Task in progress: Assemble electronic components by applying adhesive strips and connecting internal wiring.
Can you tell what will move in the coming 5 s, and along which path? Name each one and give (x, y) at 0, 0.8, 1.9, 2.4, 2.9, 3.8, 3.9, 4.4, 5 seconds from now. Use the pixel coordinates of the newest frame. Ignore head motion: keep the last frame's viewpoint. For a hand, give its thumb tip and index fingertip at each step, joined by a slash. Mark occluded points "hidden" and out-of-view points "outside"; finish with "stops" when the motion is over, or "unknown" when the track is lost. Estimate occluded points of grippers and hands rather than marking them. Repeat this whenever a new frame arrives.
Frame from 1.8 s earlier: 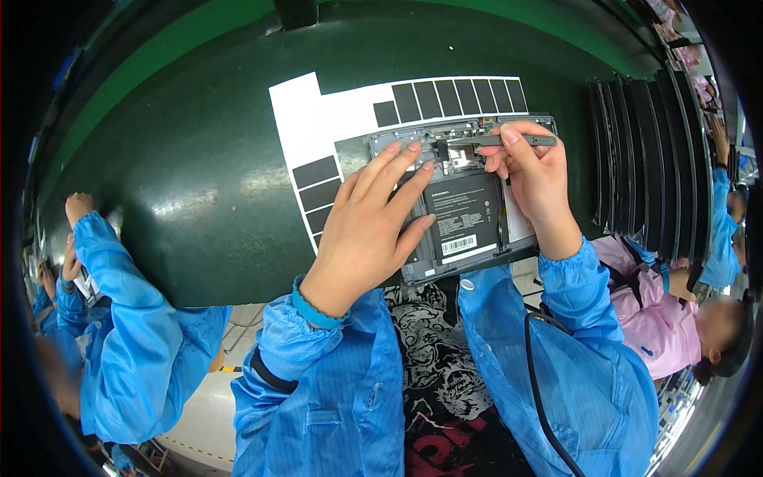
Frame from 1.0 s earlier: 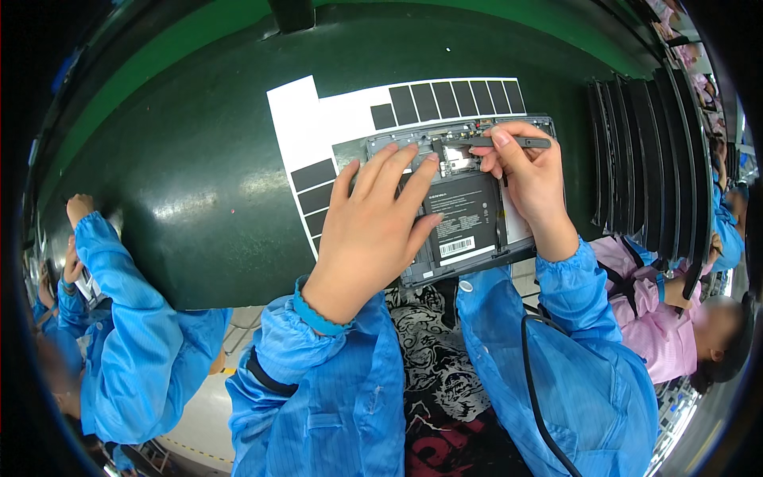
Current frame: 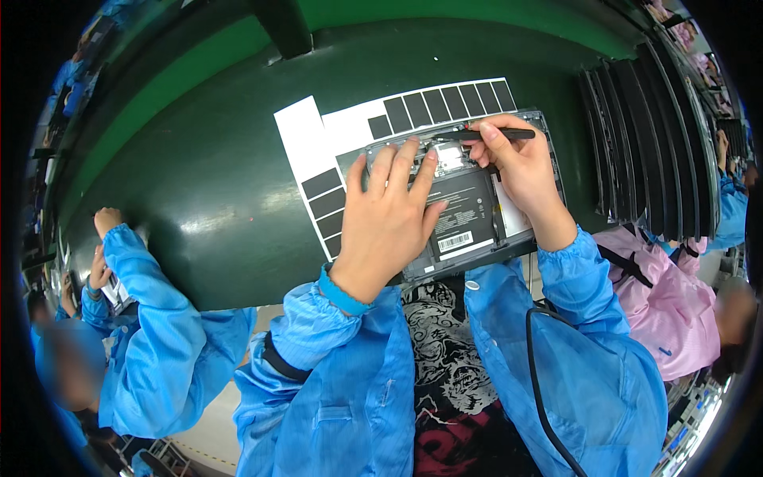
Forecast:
black tweezers: (484, 135) (428, 90) (503, 122) (509, 115) (511, 116) (528, 109) (525, 109) (547, 105) (366, 145)
small black adhesive strip: (379, 123) (379, 123) (451, 144) (468, 129) (469, 129) hidden hidden hidden hidden
left hand: (438, 204)/(433, 158) (385, 163)/(380, 126) (440, 140)/(424, 139) (463, 131)/(445, 141) (461, 134)/(439, 139) (460, 135)/(414, 146) (464, 135)/(417, 146) (388, 141)/(361, 152) (346, 212)/(324, 170)
right hand: (485, 127)/(472, 129) (413, 85)/(414, 93) (514, 105)/(503, 94) (508, 104)/(505, 92) (502, 109)/(503, 109) (522, 96)/(520, 101) (522, 96)/(520, 101) (550, 93)/(533, 96) (353, 146)/(356, 148)

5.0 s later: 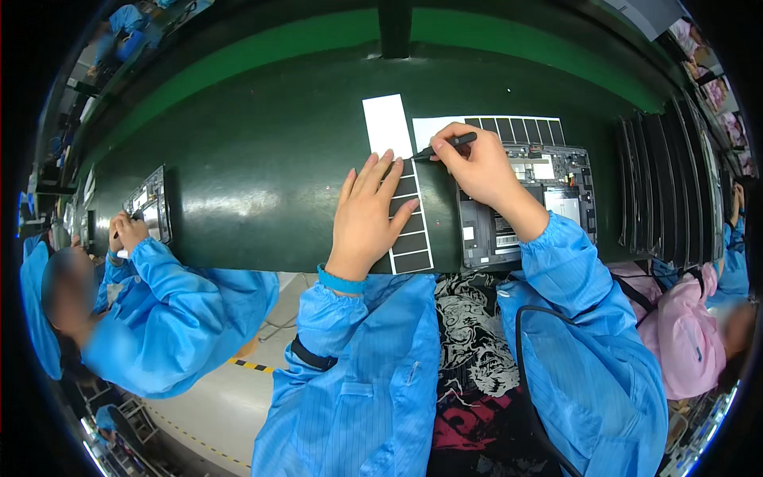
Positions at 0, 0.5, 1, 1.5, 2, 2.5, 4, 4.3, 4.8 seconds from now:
black tweezers: (444, 145) (444, 147) (445, 149) (479, 164) (611, 160) (593, 160) (592, 157) (604, 157) (598, 198)
wide black adhesive strip: (402, 168) (402, 168) (402, 168) (436, 169) (582, 155) (571, 165) (567, 161) hidden hidden
left hand: (411, 202)/(399, 161) (414, 202)/(404, 163) (415, 202)/(404, 163) (417, 202)/(404, 162) (554, 224)/(554, 189) (568, 234)/(576, 206) (567, 235)/(572, 185) (572, 231)/(580, 175) (495, 234)/(458, 181)
right hand: (434, 144)/(433, 147) (436, 141)/(435, 144) (435, 145)/(430, 141) (476, 161)/(466, 155) (613, 153)/(610, 145) (598, 152)/(597, 144) (593, 153)/(591, 151) (600, 150)/(588, 142) (597, 202)/(599, 184)

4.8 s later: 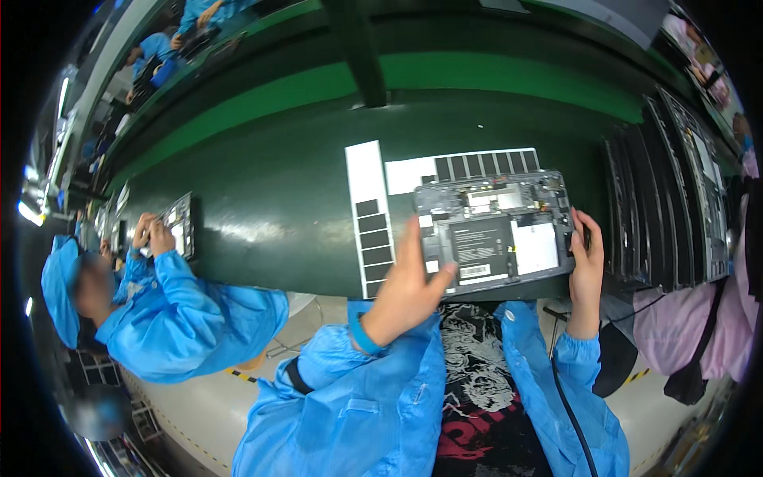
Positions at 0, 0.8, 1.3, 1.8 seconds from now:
black tweezers: (578, 227) (685, 254) (750, 279) hidden
open device chassis with battery: (496, 233) (270, 195) (281, 225) (281, 225)
left hand: (454, 265)/(420, 217) (233, 220)/(216, 207) (655, 217)/(654, 170) (705, 268)/(696, 191)
right hand: (578, 230)/(580, 211) (314, 196)/(308, 180) (750, 258)/(744, 251) (718, 225)/(718, 218)

